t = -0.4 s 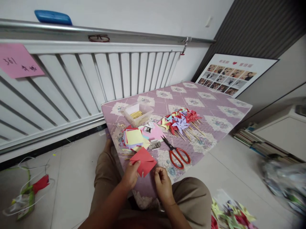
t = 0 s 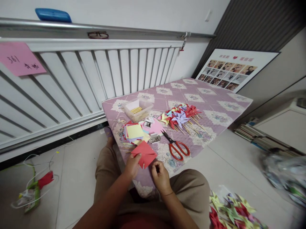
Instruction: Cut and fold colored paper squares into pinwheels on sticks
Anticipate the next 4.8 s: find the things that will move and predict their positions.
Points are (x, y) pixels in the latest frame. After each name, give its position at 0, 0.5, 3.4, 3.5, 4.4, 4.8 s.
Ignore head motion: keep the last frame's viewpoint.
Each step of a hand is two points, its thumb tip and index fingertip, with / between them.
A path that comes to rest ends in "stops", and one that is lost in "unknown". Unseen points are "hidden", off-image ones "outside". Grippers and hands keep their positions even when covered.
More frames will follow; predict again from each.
red paper square pinwheel: (144, 155) (145, 155) (146, 153) (146, 153) (147, 155) (150, 163)
right hand: (154, 166)/(153, 166) (154, 166)/(153, 165) (150, 158)/(150, 163) (150, 158)/(150, 163) (161, 156)/(160, 153) (150, 165)/(147, 162)

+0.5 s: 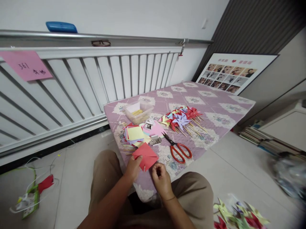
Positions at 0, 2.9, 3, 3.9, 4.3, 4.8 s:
red paper square pinwheel: (145, 156) (147, 155) (147, 154) (147, 157) (150, 165) (153, 162)
right hand: (154, 168)/(154, 168) (151, 160)/(151, 165) (151, 160)/(151, 165) (162, 157)/(161, 155) (150, 166)/(148, 163) (152, 163)/(150, 162)

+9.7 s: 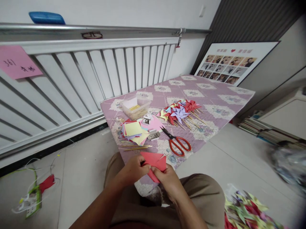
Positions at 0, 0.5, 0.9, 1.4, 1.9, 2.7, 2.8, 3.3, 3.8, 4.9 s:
red paper square pinwheel: (154, 164) (156, 159) (155, 160) (154, 160) (145, 154) (148, 158) (149, 158) (148, 159) (150, 159) (152, 161)
right hand: (150, 166)/(148, 164) (155, 160)/(153, 158) (154, 161)/(152, 158) (154, 161)/(152, 156) (155, 172)/(154, 164) (153, 167)/(151, 171) (153, 167)/(152, 171) (153, 169)/(150, 170) (153, 165)/(154, 173) (155, 165)/(156, 173)

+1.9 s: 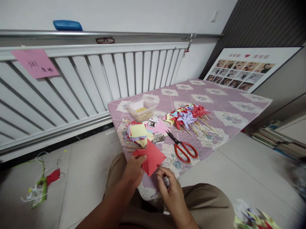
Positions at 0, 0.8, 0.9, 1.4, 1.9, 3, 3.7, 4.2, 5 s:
red paper square pinwheel: (150, 157) (153, 161) (153, 161) (153, 162) (155, 162) (156, 164) (150, 164) (152, 170) (155, 173)
left hand: (149, 155)/(149, 152) (154, 162)/(153, 163) stops
right hand: (159, 176)/(158, 168) (158, 170)/(155, 174) (158, 170)/(156, 175) (157, 173)/(154, 174) (158, 169)/(158, 177) (160, 169)/(160, 177) (169, 170)/(167, 169) (170, 179)/(162, 171) (162, 174)/(165, 183)

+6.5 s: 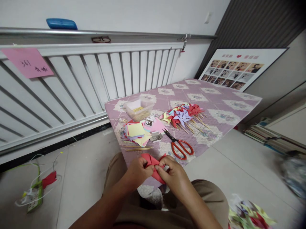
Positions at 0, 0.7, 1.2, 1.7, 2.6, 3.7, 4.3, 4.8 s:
red paper square pinwheel: (155, 167) (155, 166) (155, 166) (154, 167) (140, 161) (145, 152) stops
left hand: (152, 167)/(146, 171) (156, 167)/(156, 169) (154, 167)/(155, 169) (154, 165)/(157, 167) (140, 158)/(139, 161) (144, 152)/(143, 156) (144, 153)/(143, 157) (144, 154)/(142, 159)
right hand: (158, 165)/(161, 171) (158, 165)/(160, 162) (157, 164)/(160, 144) (157, 164)/(159, 145) (160, 153)/(158, 154) (156, 136)/(155, 138) stops

